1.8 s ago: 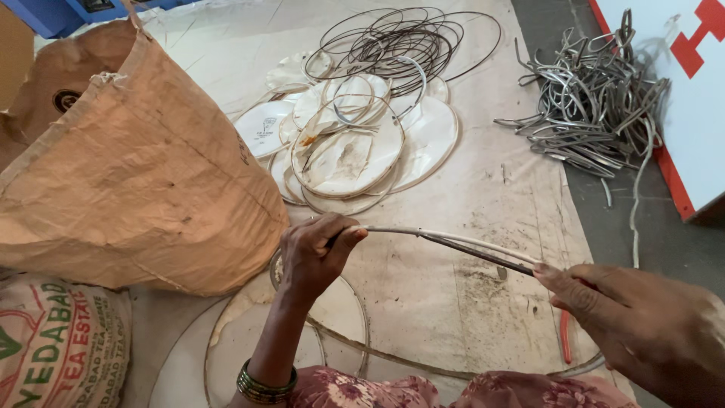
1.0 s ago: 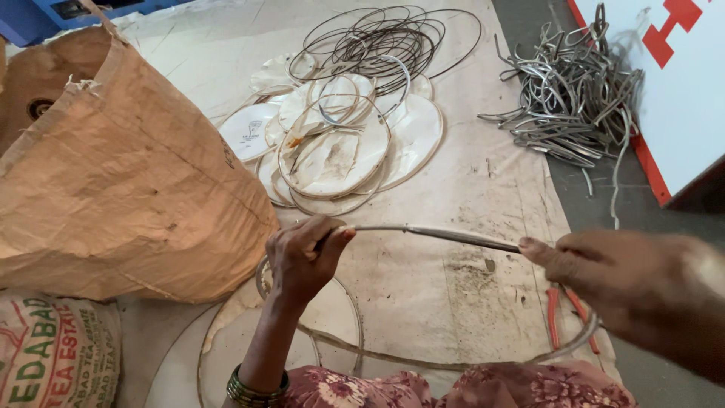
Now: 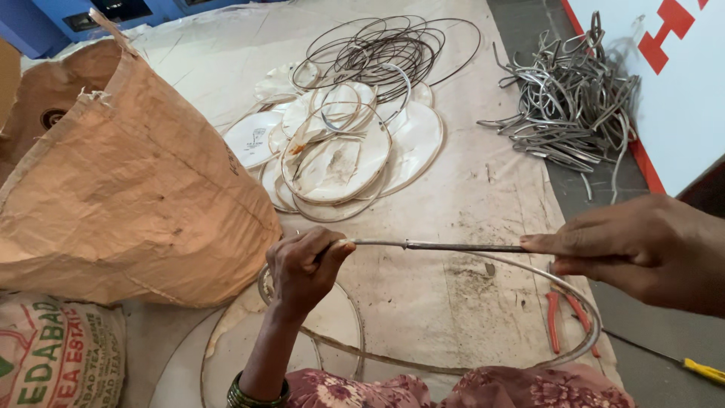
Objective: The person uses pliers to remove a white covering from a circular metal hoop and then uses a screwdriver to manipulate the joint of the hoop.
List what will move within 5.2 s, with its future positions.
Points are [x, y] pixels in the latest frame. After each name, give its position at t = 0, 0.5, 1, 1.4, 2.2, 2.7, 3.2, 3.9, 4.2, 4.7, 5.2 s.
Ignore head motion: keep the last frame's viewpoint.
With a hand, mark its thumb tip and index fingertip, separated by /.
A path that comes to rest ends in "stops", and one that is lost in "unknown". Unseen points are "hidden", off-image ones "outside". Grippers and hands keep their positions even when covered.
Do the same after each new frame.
circular metal hoop: [397, 243] [435, 260] [397, 240] [394, 241] [396, 236] [398, 246] [403, 261] [399, 249] [392, 251] stops
red-handled screwdriver: [507, 248] [462, 231] [507, 267] [502, 272] [502, 255] [509, 252] [520, 254] [509, 263] [497, 270] [513, 268] [508, 259]
left hand: [352, 240]/[342, 243] [383, 259]/[365, 256] [352, 236]/[343, 237] [352, 237]/[341, 238] [353, 236]/[343, 238] [356, 243]/[343, 244] [364, 252]/[347, 251] [358, 245]/[343, 246] [354, 246]/[341, 247] stops
right hand: [561, 276]/[524, 249] [511, 247]/[486, 222] [567, 312]/[533, 268] [552, 317]/[519, 273] [559, 289]/[520, 250] [558, 277]/[516, 250] [576, 276]/[533, 249] [552, 290]/[521, 263] [547, 300]/[520, 269] [561, 296]/[530, 261] [556, 282]/[519, 257]

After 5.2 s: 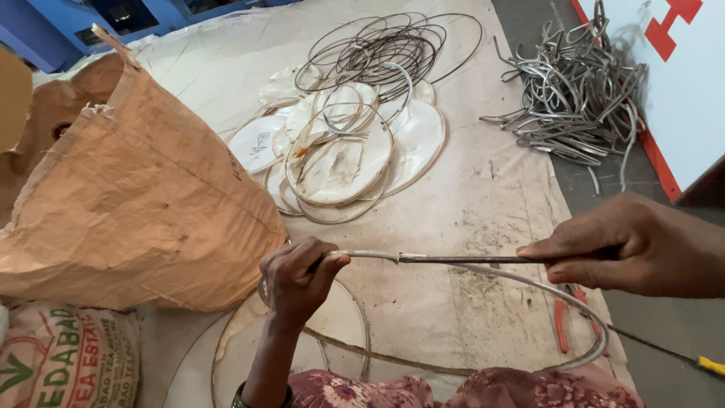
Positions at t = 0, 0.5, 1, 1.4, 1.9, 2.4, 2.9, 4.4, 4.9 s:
circular metal hoop: [389, 256] [399, 261] [391, 270] [386, 260] [367, 307] [369, 364] [378, 374] [386, 318] [389, 314]
red-handled screwdriver: [507, 260] [519, 259] [528, 249] [527, 283] [512, 342] [494, 386] [503, 394] [523, 328] [526, 334]
left hand: [352, 252]/[337, 254] [362, 251]/[351, 251] [350, 261]/[334, 256] [340, 253]/[327, 255] [334, 318]/[317, 290] [338, 369]/[309, 324] [350, 380]/[316, 332] [366, 318]/[319, 316] [366, 313]/[322, 312]
right hand: [556, 283]/[519, 257] [560, 277]/[529, 258] [574, 281]/[550, 245] [576, 321]/[550, 281] [547, 350]/[527, 331] [539, 376]/[514, 357] [548, 380]/[519, 358] [572, 360]/[550, 330] [573, 370]/[548, 336]

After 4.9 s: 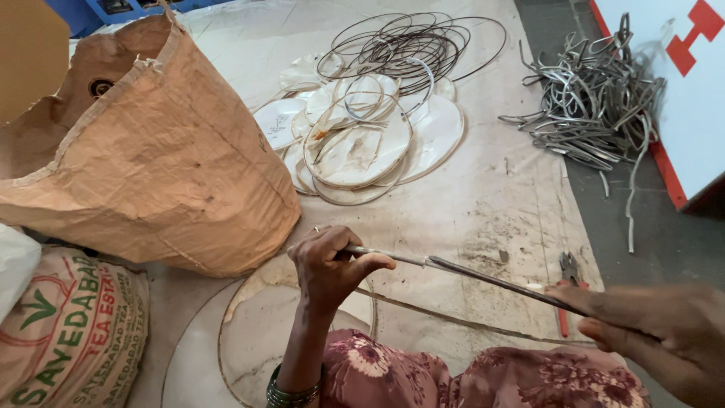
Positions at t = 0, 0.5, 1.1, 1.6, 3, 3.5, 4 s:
circular metal hoop: [417, 262] [412, 252] [416, 263] [419, 265] [428, 229] stops
red-handled screwdriver: [538, 297] [547, 281] [542, 290] [545, 298] [545, 236] [513, 225] [492, 232]
left hand: [396, 259]/[353, 257] [389, 254]/[346, 251] [395, 262]/[351, 257] [397, 262]/[354, 257] [396, 220]/[368, 217] unknown
right hand: [581, 327]/[558, 300] [601, 316]/[570, 271] [600, 329]/[564, 281] [598, 341]/[564, 284] [597, 265]/[562, 229] [549, 244]/[525, 224] [536, 263]/[511, 235]

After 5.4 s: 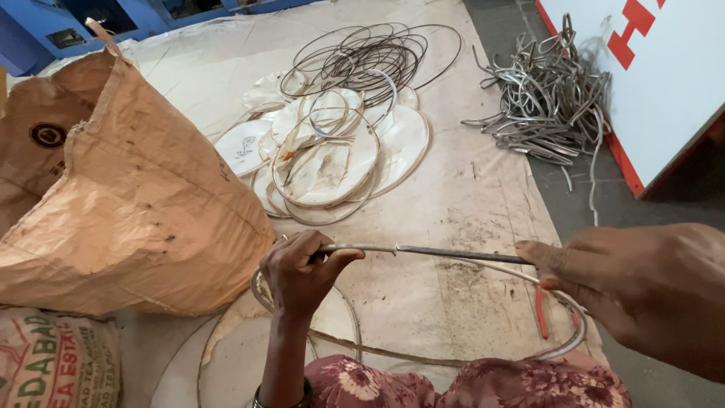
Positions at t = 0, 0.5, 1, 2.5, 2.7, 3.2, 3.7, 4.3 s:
red-handled screwdriver: [504, 258] [496, 252] [494, 247] [495, 256] [492, 258] [482, 263] [522, 217] [492, 271]
right hand: [554, 288]/[520, 251] [552, 284]/[519, 243] [538, 284]/[513, 244] [548, 277]/[512, 247] [544, 279]/[502, 247] [524, 285]/[496, 261] [551, 249]/[528, 214] [553, 310]/[514, 264]

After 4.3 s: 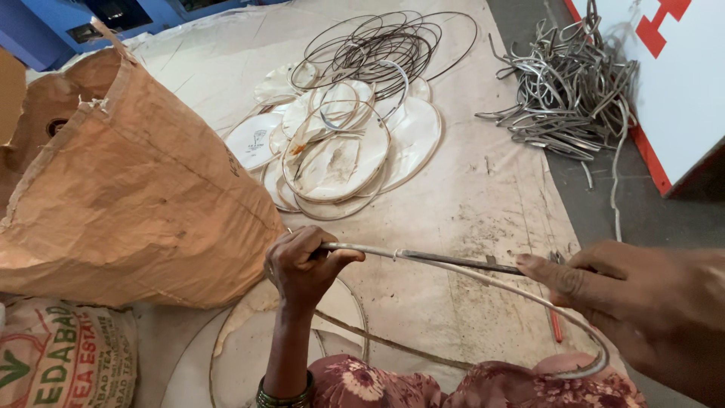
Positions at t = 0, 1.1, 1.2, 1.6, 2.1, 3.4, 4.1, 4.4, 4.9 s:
circular metal hoop: [389, 254] [386, 255] [394, 246] [391, 223] [383, 231] [391, 242] [389, 271] [385, 260] [405, 221]
red-handled screwdriver: [504, 269] [442, 266] [474, 258] [508, 271] [501, 252] [520, 241] [487, 226] [528, 173] [566, 267]
left hand: [367, 252]/[325, 256] [375, 258]/[333, 266] [369, 253]/[327, 264] [356, 230]/[329, 238] [358, 234]/[331, 239] [366, 245]/[331, 251] [361, 260]/[330, 255] [353, 253]/[327, 253] [294, 214]/[296, 230]
right hand: [567, 310]/[527, 262] [503, 307]/[474, 265] [515, 302]/[492, 256] [546, 313]/[520, 263] [563, 289]/[518, 249] [565, 274]/[529, 231] [524, 260]/[494, 225] [553, 202]/[536, 185] [576, 280]/[559, 281]

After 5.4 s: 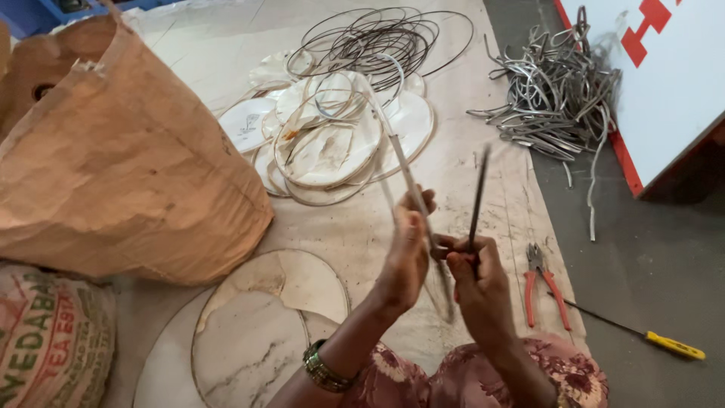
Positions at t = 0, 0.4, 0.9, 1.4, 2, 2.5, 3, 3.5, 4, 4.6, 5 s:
circular metal hoop: [413, 193] [400, 175] [391, 194] [394, 181] [433, 209] [430, 229] [424, 231] [418, 232] [418, 233] [410, 235] [411, 237]
red-handled screwdriver: [473, 227] [524, 228] [572, 228] [627, 195] [529, 154] [464, 124] [428, 148] [374, 169] [388, 139] stops
left hand: [416, 216]/[422, 192] [392, 210]/[384, 192] [358, 186]/[348, 181] [375, 180]/[361, 183] [421, 212]/[399, 223] [418, 239]/[407, 226] [416, 241]/[403, 229] [414, 241]/[398, 230] [410, 243]/[396, 234] [405, 246]/[391, 231] [405, 249]/[391, 235]
right hand: [454, 252]/[454, 250] [502, 258]/[502, 255] [578, 245]/[574, 220] [628, 221]/[624, 188] [532, 99]/[531, 118] [476, 96]/[451, 118] [440, 124]/[406, 139] [368, 171]/[359, 173] [361, 111]/[375, 106] [393, 92]/[386, 111] [390, 93]/[381, 112]

